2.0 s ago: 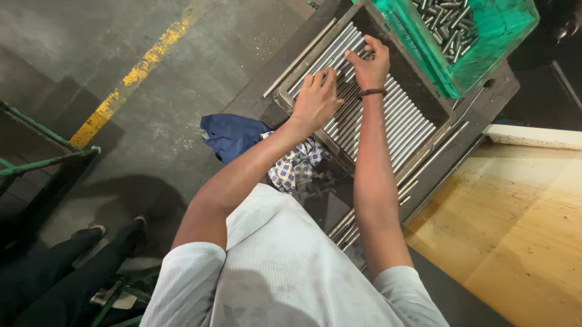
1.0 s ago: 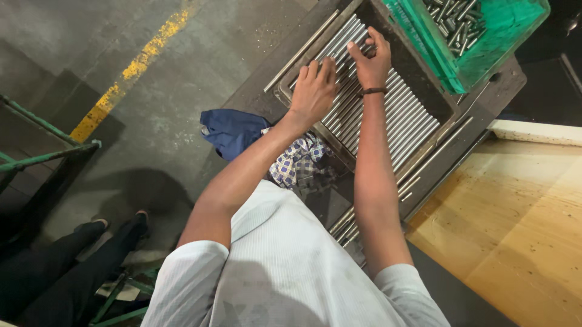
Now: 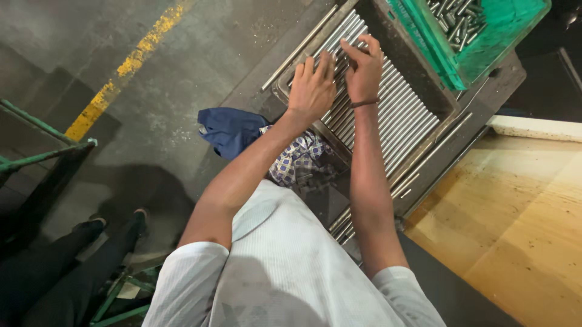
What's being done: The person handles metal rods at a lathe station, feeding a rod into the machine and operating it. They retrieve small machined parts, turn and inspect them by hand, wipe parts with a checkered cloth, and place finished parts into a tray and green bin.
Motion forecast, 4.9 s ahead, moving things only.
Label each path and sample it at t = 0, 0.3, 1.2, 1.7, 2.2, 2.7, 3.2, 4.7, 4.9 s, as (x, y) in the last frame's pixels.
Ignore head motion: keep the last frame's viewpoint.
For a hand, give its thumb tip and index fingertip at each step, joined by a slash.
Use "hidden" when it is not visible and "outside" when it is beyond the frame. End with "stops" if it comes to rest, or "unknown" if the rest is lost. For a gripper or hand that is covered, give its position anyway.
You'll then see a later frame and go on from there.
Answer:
shiny steel rod: (338, 57) (339, 57) (339, 56) (340, 50) (342, 49) (341, 48) (342, 43) hidden hidden
left hand: (330, 84)/(329, 55) (328, 82)/(330, 54) (335, 85)/(331, 55) (354, 76)/(339, 41) (352, 74)/(339, 40) (350, 73)/(337, 40) (345, 73)/(337, 40) (335, 60)/(324, 33) (317, 50)/(314, 36)
right hand: (352, 60)/(341, 37) (352, 61)/(339, 37) (368, 42)/(360, 13) (370, 30)/(362, 3) (362, 27)/(362, 3) (356, 9)/(355, 1) outside (361, 47)/(361, 44) (355, 54)/(360, 46)

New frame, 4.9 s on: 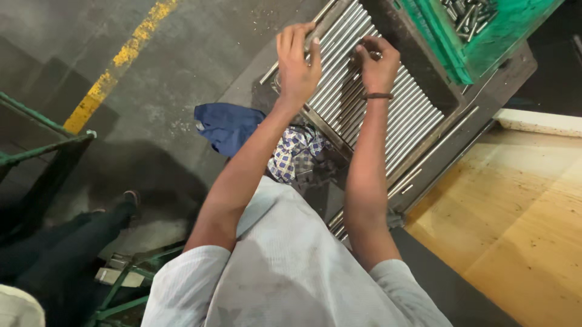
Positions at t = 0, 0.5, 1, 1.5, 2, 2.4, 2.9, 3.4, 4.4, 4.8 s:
left hand: (317, 42)/(314, 26) (311, 38)/(311, 26) (296, 36)/(297, 23) (299, 34)/(301, 21) (302, 40)/(302, 20) (302, 35)/(299, 14) (303, 38)/(302, 17) (300, 40)/(301, 17) (311, 70)/(313, 25) (322, 74)/(310, 27)
right hand: (358, 44)/(363, 36) (357, 40)/(362, 31) (363, 33)/(366, 26) (374, 13)/outside (371, 14)/outside (370, 10)/outside (367, 10)/outside (368, 4)/outside (393, 152)/(393, 145) (397, 170)/(393, 162)

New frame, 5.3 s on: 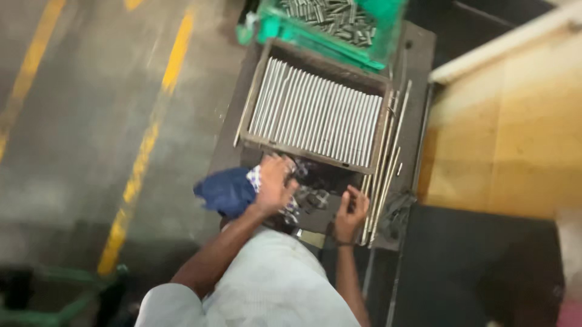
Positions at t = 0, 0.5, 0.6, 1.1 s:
left hand: (294, 180)/(288, 164) (279, 219)/(288, 213) (286, 224)/(297, 222) outside
right hand: (345, 194)/(348, 189) (298, 271)/(303, 271) (282, 295)/(286, 297) outside

